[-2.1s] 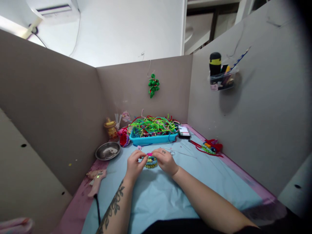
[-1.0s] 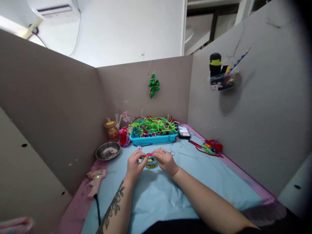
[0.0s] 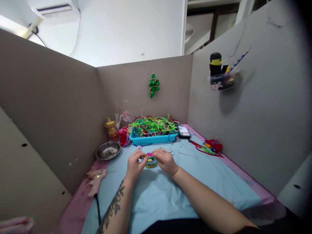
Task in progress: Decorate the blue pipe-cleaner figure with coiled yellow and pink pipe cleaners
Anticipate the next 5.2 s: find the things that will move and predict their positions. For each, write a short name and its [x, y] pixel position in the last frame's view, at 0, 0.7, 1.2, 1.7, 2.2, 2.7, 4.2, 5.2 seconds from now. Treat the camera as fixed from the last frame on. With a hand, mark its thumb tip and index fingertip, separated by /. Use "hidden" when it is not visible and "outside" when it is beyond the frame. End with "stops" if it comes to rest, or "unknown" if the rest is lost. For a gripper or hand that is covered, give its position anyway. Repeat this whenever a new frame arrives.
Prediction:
small pink pipe-cleaner coil: [150, 155] [150, 155] [150, 155] [150, 155] [155, 147] [162, 137] [149, 147] [152, 163]
left hand: [148, 156]/[147, 158] [148, 156]/[147, 158] [148, 156]/[147, 158] [148, 156]/[147, 158] [147, 156]/[147, 158] [141, 152]/[140, 153] [143, 161]/[143, 154] [141, 158]/[143, 158]
right hand: [157, 157]/[150, 156] [157, 157]/[150, 156] [157, 157]/[150, 156] [157, 157]/[150, 157] [157, 149]/[157, 149] [164, 143]/[162, 142] [152, 145]/[151, 146] [154, 160]/[153, 160]

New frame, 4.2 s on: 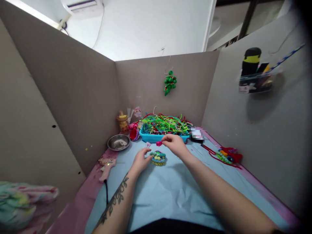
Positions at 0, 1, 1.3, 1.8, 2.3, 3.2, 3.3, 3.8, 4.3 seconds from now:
small pink pipe-cleaner coil: [159, 144] [161, 160] [162, 160] [158, 153] [159, 151] [158, 154] [158, 154] [158, 155] [160, 157]
left hand: [151, 157]/[152, 151] [150, 153]/[152, 154] [157, 159]/[157, 153] [160, 157]/[160, 157] [158, 156]/[158, 155] [154, 155]/[155, 151] [154, 155]/[155, 151] [155, 157]/[157, 153] [158, 159]/[158, 156]
right hand: [163, 143]/[161, 144] [163, 158]/[162, 158] [165, 157]/[164, 157] [162, 152]/[163, 152] [161, 153]/[163, 154] [161, 155]/[162, 156] [160, 155]/[162, 156] [160, 156]/[162, 158] [162, 158]/[164, 157]

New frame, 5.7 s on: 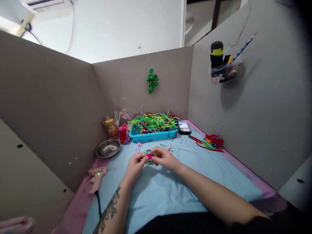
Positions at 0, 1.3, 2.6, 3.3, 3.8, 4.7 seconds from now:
small pink pipe-cleaner coil: [150, 157] [149, 157] [149, 158] [139, 150] [138, 160] [138, 162]
left hand: [149, 157]/[150, 159] [147, 157]/[148, 160] [147, 157]/[147, 160] [137, 150]/[138, 152] [133, 159]/[133, 164] [135, 165]/[136, 160]
right hand: [151, 159]/[150, 155] [151, 160]/[149, 157] [150, 160]/[150, 155] [167, 138]/[170, 141] [159, 150]/[162, 149] [163, 141]/[165, 140]

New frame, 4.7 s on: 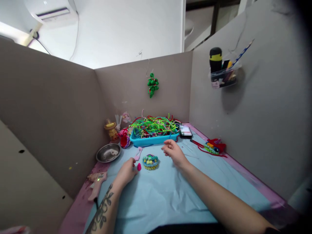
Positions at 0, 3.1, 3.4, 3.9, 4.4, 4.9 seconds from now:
long pink pipe cleaner: hidden [145, 116] [145, 114] [124, 106] [140, 131] [140, 151]
left hand: [136, 171]/[136, 165] [143, 114]/[143, 112] [144, 111]/[144, 111] [118, 104]/[116, 104] [131, 130]/[129, 128] [116, 149]/[114, 148]

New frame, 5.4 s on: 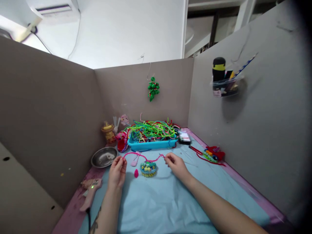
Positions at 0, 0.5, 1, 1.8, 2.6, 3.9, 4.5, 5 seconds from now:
long pink pipe cleaner: [144, 157] [141, 161] [144, 157] [148, 156] [150, 153] [143, 150] [151, 159] [164, 168]
left hand: [123, 160]/[120, 158] [122, 158]/[119, 156] [125, 156]/[122, 154] [146, 170]/[146, 164] [146, 168]/[141, 168] [144, 167]/[143, 167] [143, 167]/[142, 168] [147, 168]/[149, 167]
right hand: [166, 159]/[166, 161] [164, 161]/[163, 161] [165, 160]/[166, 163] [158, 162]/[156, 163] [149, 163]/[149, 167] [152, 169]/[150, 168] [151, 168]/[152, 171] [151, 171]/[151, 173]

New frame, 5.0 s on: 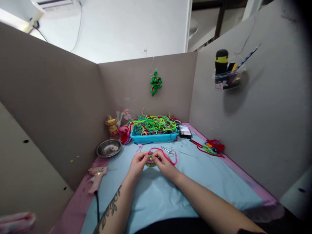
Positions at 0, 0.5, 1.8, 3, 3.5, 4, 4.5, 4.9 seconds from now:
long pink pipe cleaner: [165, 155] [170, 157] [167, 151] [156, 152] [157, 158] [164, 172] [164, 174] [164, 175]
left hand: [150, 155]/[151, 154] [154, 160]/[151, 161] [155, 161]/[153, 161] [156, 161]/[154, 160] [155, 160]/[153, 158] [153, 159]/[151, 157] [154, 161]/[153, 159] [152, 161]/[154, 161]

